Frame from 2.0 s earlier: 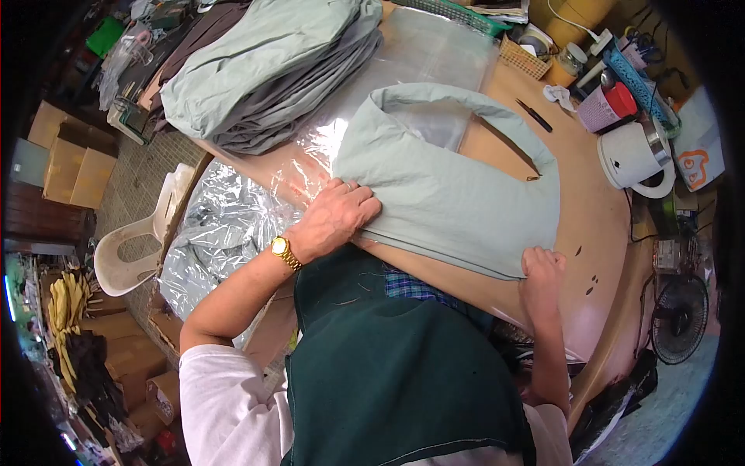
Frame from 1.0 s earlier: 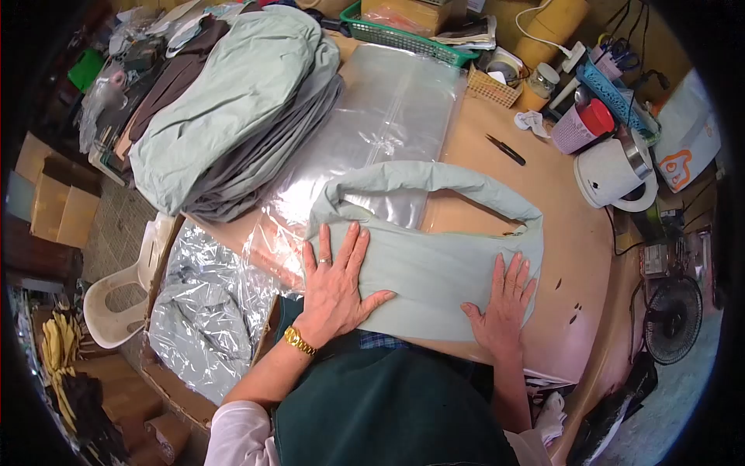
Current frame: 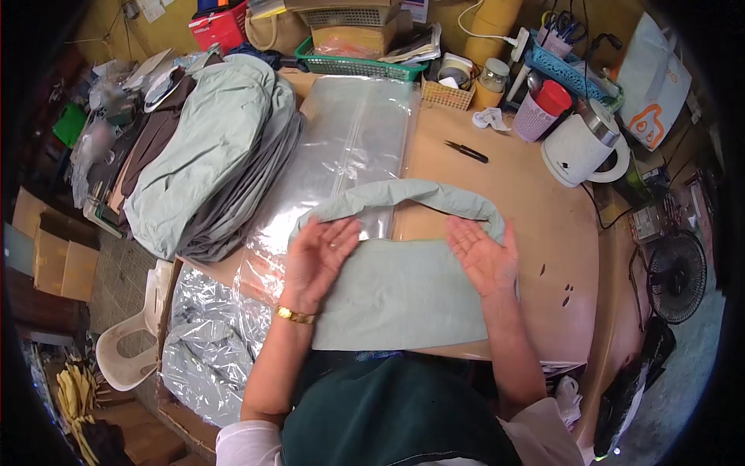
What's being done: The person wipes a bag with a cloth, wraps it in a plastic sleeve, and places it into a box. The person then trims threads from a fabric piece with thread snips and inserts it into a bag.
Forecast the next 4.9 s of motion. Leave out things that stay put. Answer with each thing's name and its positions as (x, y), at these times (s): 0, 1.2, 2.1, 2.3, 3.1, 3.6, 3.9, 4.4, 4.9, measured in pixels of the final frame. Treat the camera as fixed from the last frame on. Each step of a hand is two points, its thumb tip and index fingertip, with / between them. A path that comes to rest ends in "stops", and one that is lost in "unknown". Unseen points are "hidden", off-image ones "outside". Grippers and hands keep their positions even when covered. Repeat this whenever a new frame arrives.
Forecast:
pale green fabric shoulder bag: (399, 280) (358, 224) (356, 223) (359, 225) (348, 236) (349, 241) (353, 252) (357, 244) (346, 248)
left hand: (314, 218)/(339, 214) (387, 267)/(396, 235) (410, 267)/(399, 269) (414, 264)/(403, 266) (418, 287)/(384, 268) (418, 293)/(395, 265) (416, 328)/(397, 277) (419, 268)/(406, 247) (423, 230)/(409, 240)
right hand: (503, 219)/(459, 217) (439, 325)/(429, 314) (431, 260)/(422, 263) (409, 296)/(415, 262) (407, 279)/(405, 278) (419, 258)/(411, 250) (421, 256)/(415, 243) (434, 241)/(428, 244) (429, 214)/(422, 223)

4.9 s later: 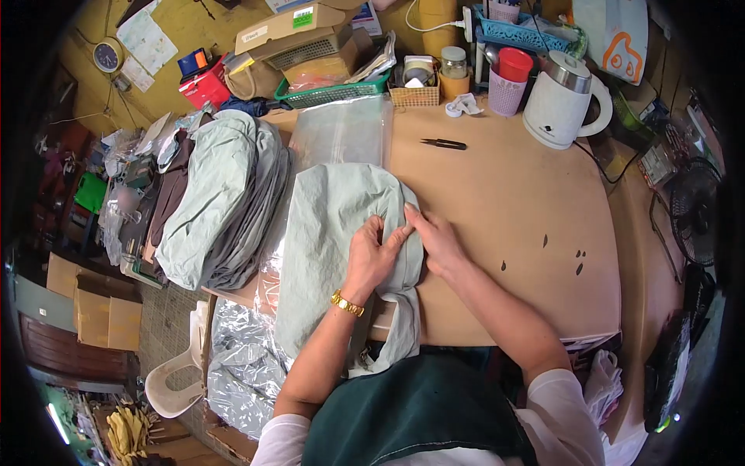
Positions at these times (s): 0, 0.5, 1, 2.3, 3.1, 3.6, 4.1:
pale green fabric shoulder bag: (335, 256) (335, 256) (336, 256) (424, 230) (395, 256) (408, 260) (402, 264)
small white wiping cloth: (463, 106) (463, 106) (463, 106) (463, 106) (463, 106) (457, 103) (444, 108)
left hand: (400, 226)/(390, 239) (383, 202)/(378, 218) (375, 201)/(381, 215) (350, 285)/(353, 249) (387, 287)/(361, 240) (412, 288)/(395, 244) (415, 299)/(399, 257)
right hand: (406, 211)/(404, 221) (414, 203)/(396, 215) (409, 204)/(414, 223) (508, 280)/(505, 260) (438, 286)/(437, 242) (470, 114)/(461, 101) (452, 106)/(444, 102)

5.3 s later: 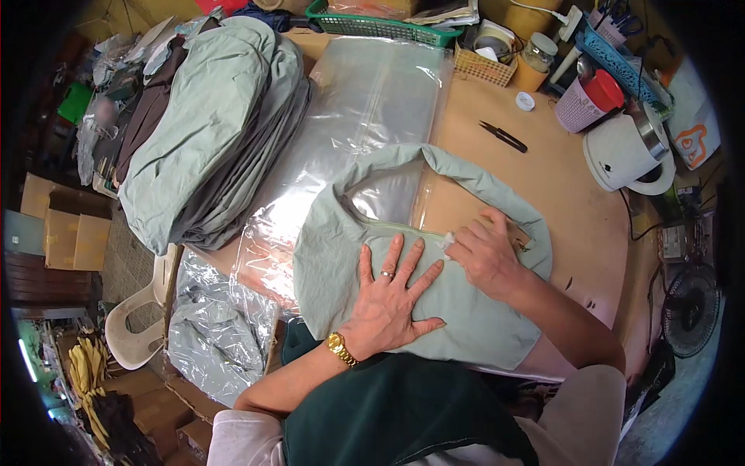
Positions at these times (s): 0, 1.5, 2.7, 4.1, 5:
pale green fabric shoulder bag: hidden (426, 293) (427, 297) (450, 274) (449, 307)
small white wiping cloth: (449, 242) (471, 244) (437, 247) (486, 91) (486, 91)
right hand: (456, 254)/(454, 252) (475, 265)/(476, 262) (447, 270)/(446, 268) (548, 235)/(560, 202) (544, 336)/(553, 340)

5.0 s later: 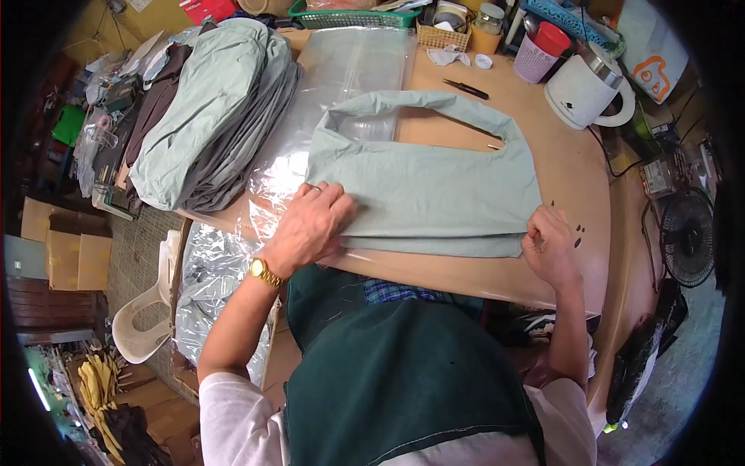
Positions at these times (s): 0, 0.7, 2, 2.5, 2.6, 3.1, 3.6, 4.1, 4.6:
pale green fabric shoulder bag: (425, 189) (479, 178) (483, 176) stops
clear plastic sleeve: hidden hidden hidden hidden hidden (325, 121) (327, 130) (313, 147) (311, 173)
left hand: (340, 226)/(345, 210) (285, 219)/(271, 209) (303, 168)/(294, 138) (295, 131)/(285, 132) (297, 132)/(287, 128) (281, 154)/(279, 135) (286, 207)/(296, 197) (271, 229)/(279, 227) (293, 259)/(295, 277)
right hand: (532, 238)/(540, 236) (506, 221)/(518, 180) (446, 198)/(462, 164) (408, 220)/(396, 212) (314, 274)/(294, 269) (289, 179)/(289, 136) (278, 178)/(289, 129) (281, 236)/(273, 184) (292, 218)/(277, 174)

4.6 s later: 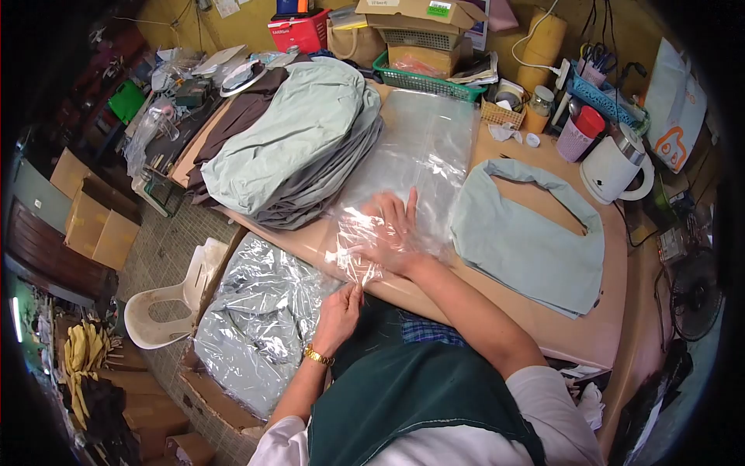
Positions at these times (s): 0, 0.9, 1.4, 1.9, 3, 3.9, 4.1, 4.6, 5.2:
clear plastic sleeve: (390, 216) (251, 337) (418, 295) (448, 298) (441, 292) (443, 295) (446, 296) (461, 299) (445, 300)
left hand: (359, 287)/(356, 304) (159, 361)/(152, 358) (417, 262)/(404, 234) (439, 270)/(427, 257) (435, 260)/(434, 261) (439, 271)/(424, 279) (450, 279)/(438, 284) (426, 281)/(421, 294) (314, 234)/(342, 223)
right hand: (362, 251)/(357, 210) (326, 316)/(325, 292) (496, 255)/(487, 264) (463, 261)/(470, 239) (444, 259)/(448, 251) (450, 263)/(451, 267) (463, 258)/(462, 262) (522, 292)/(518, 289) (547, 261)/(547, 255)

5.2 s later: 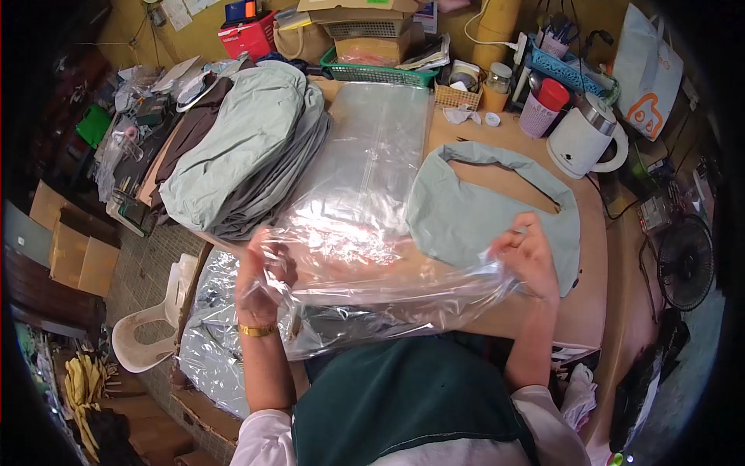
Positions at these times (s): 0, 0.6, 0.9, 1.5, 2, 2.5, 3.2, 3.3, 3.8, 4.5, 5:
clear plastic sleeve: (390, 303) (357, 309) (351, 300) (388, 291) (396, 290) (403, 292) (412, 291) (378, 292) (378, 288) (394, 294) (374, 300)
left hand: (251, 248)/(276, 234) (293, 262)/(299, 269) (217, 235)/(227, 243) (265, 236)/(287, 237) (301, 257)/(321, 256) (307, 262)/(314, 260) (329, 275)/(334, 266) (289, 245)/(298, 230) (278, 247)/(291, 253) (294, 268)/(305, 281) (232, 246)/(263, 251)
right hand: (507, 249)/(507, 242) (442, 345)/(437, 325) (474, 355)/(450, 336) (483, 328)/(491, 321) (506, 253)/(505, 253) (485, 277)/(484, 277) (531, 258)/(522, 262) (473, 323)/(474, 319) (468, 323)/(469, 317) (492, 282)/(477, 294) (482, 332)/(470, 331)

